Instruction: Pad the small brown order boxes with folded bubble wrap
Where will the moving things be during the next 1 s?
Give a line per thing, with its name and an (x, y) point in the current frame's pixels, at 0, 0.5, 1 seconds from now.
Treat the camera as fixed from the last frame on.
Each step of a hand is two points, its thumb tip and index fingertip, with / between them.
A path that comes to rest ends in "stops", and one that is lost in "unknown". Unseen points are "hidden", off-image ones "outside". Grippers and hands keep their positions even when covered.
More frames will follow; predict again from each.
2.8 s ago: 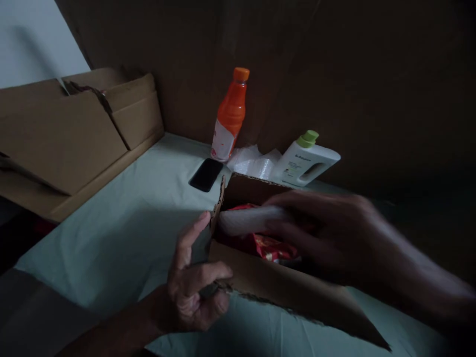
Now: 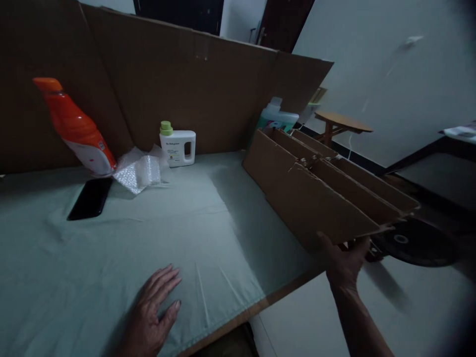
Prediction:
small brown box with red packet: (338, 211) (260, 191) hidden

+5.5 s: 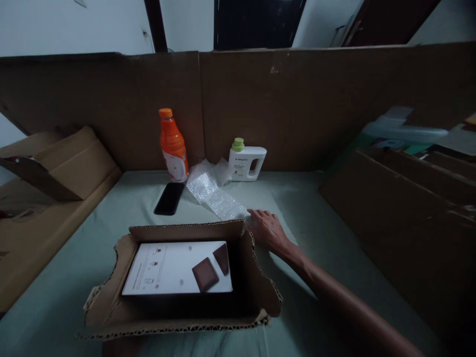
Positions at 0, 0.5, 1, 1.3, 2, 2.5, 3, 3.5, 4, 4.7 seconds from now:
small brown box with white carton: hidden hidden (204, 257) (213, 217) (213, 220) (214, 219) (214, 220) (223, 202) stops
bubble wrap strip: (232, 208) (277, 232) (277, 232) (277, 232) (277, 232) (267, 244) (280, 274) (280, 274) (270, 283) (222, 319)
right hand: (249, 225)/(247, 213) (268, 245)/(264, 232) (255, 268)/(240, 248) (256, 240)/(243, 222) (279, 257)/(272, 259) (272, 248)/(264, 252) (265, 277)/(260, 246) (273, 266)/(259, 241) (274, 323)/(258, 316) (256, 244)/(258, 226)

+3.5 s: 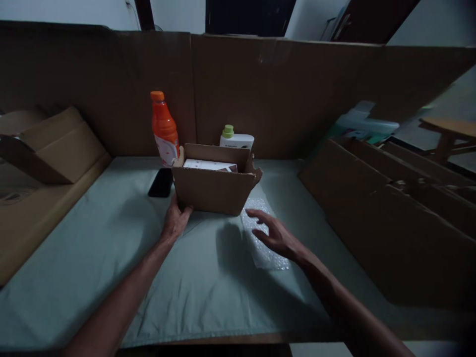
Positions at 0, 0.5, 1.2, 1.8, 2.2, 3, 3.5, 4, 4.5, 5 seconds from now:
small brown box with white carton: (214, 182) (216, 183) (216, 183) (221, 174) (219, 171) stops
bubble wrap strip: (264, 238) (252, 244) (212, 278) (212, 278) (212, 278) (209, 274) (207, 276) (207, 267) (206, 263) (204, 269)
left hand: (190, 206)/(183, 192) (205, 284)/(210, 248) (165, 287)/(187, 259) (199, 196)/(192, 180) (176, 240)/(181, 226) (178, 354)/(204, 303) (190, 323)/(203, 301) (187, 292)/(189, 267) (193, 303)/(192, 277) (187, 288)/(191, 273)
right hand: (255, 233)/(245, 215) (254, 273)/(241, 270) (242, 217)/(245, 203) (241, 192)/(240, 185) (253, 274)/(240, 251) (225, 338)/(212, 316) (221, 302)/(214, 303) (224, 288)/(220, 265) (217, 295)/(204, 290) (219, 292)/(212, 281)

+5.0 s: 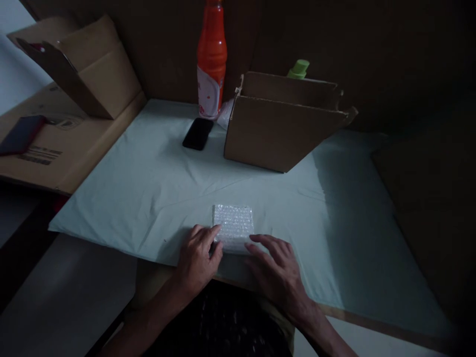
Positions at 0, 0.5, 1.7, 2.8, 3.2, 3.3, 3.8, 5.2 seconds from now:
small brown box with white carton: (277, 124) (277, 124) (277, 124) (277, 124) (284, 131) (282, 131) (284, 170) (293, 189)
bubble wrap strip: (233, 228) (233, 234) (245, 221) (257, 235) (265, 233) (263, 232) (349, 267) hidden
left hand: (218, 240)/(224, 228) (221, 247)/(226, 231) (227, 238)/(226, 222) (251, 233)/(249, 232) (282, 132)/(302, 101) (282, 118)/(297, 96) (286, 173)/(291, 178) (245, 213)/(254, 182)
right hand: (252, 252)/(247, 241) (247, 251)/(238, 244) (251, 234)/(256, 213) (289, 230)/(284, 234) (301, 228)/(295, 234) (299, 228)/(292, 233) (429, 265)/(408, 254) (415, 167)/(393, 160)

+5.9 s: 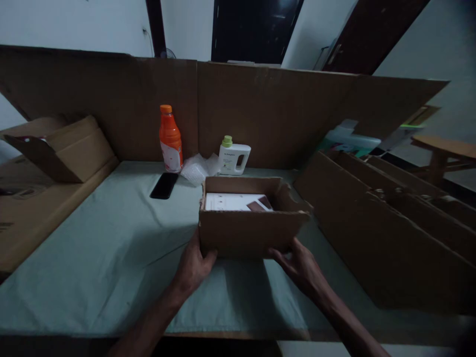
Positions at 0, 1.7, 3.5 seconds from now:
small brown box with white carton: (249, 220) (311, 189) hidden
left hand: (211, 250)/(207, 229) (298, 221)/(286, 199) (143, 209)/(153, 197)
right hand: (268, 247)/(273, 244) (306, 229)/(317, 216) (139, 244)/(135, 241)

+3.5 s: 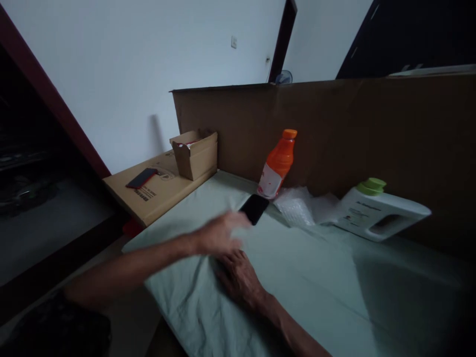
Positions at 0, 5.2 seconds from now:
small brown box with patterned pouch: (196, 154) (340, 254)
right hand: (219, 268)/(215, 261) (371, 316)/(371, 292)

